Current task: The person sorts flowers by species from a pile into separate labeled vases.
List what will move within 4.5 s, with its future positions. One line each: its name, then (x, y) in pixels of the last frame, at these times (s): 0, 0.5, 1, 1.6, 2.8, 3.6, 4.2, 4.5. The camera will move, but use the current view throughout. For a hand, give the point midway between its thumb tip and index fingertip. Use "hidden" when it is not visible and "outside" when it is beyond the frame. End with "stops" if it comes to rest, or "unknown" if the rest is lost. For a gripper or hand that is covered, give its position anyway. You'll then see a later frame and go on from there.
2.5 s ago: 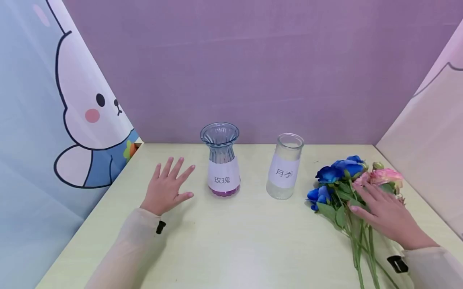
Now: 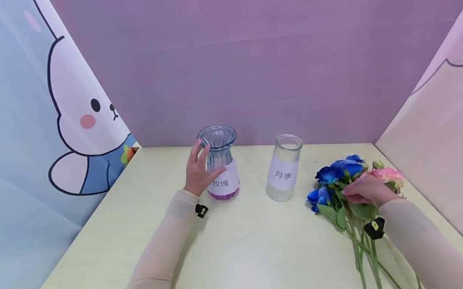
dark blue rose: (331, 177) (332, 176) (334, 174) (347, 160) (334, 180) (345, 158) (335, 126) (310, 102)

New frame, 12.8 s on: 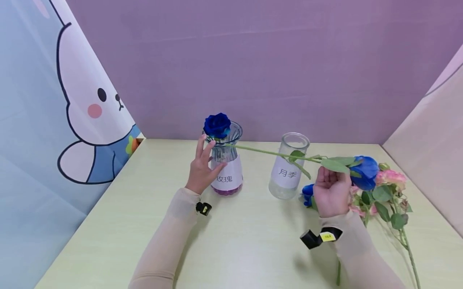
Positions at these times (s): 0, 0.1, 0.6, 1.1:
blue rose with leafy stem: (344, 165) (344, 161) (350, 129) (338, 81)
right hand: (336, 164) (336, 159) (342, 129) (329, 80)

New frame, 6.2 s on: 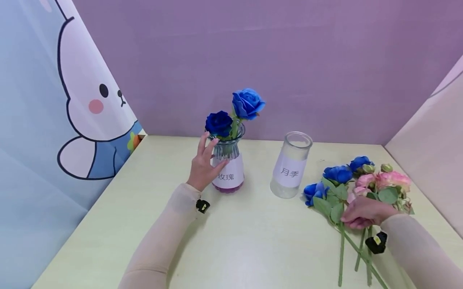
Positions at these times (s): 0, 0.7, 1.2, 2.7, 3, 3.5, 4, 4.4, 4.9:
blue rose with leafy stem: (339, 184) (340, 185) (336, 182) (373, 203) (365, 206) (348, 210) (349, 204) (355, 185) (369, 103)
right hand: (342, 222) (349, 231) (342, 222) (307, 196) (301, 193) (295, 182) (300, 167) (296, 156) (287, 118)

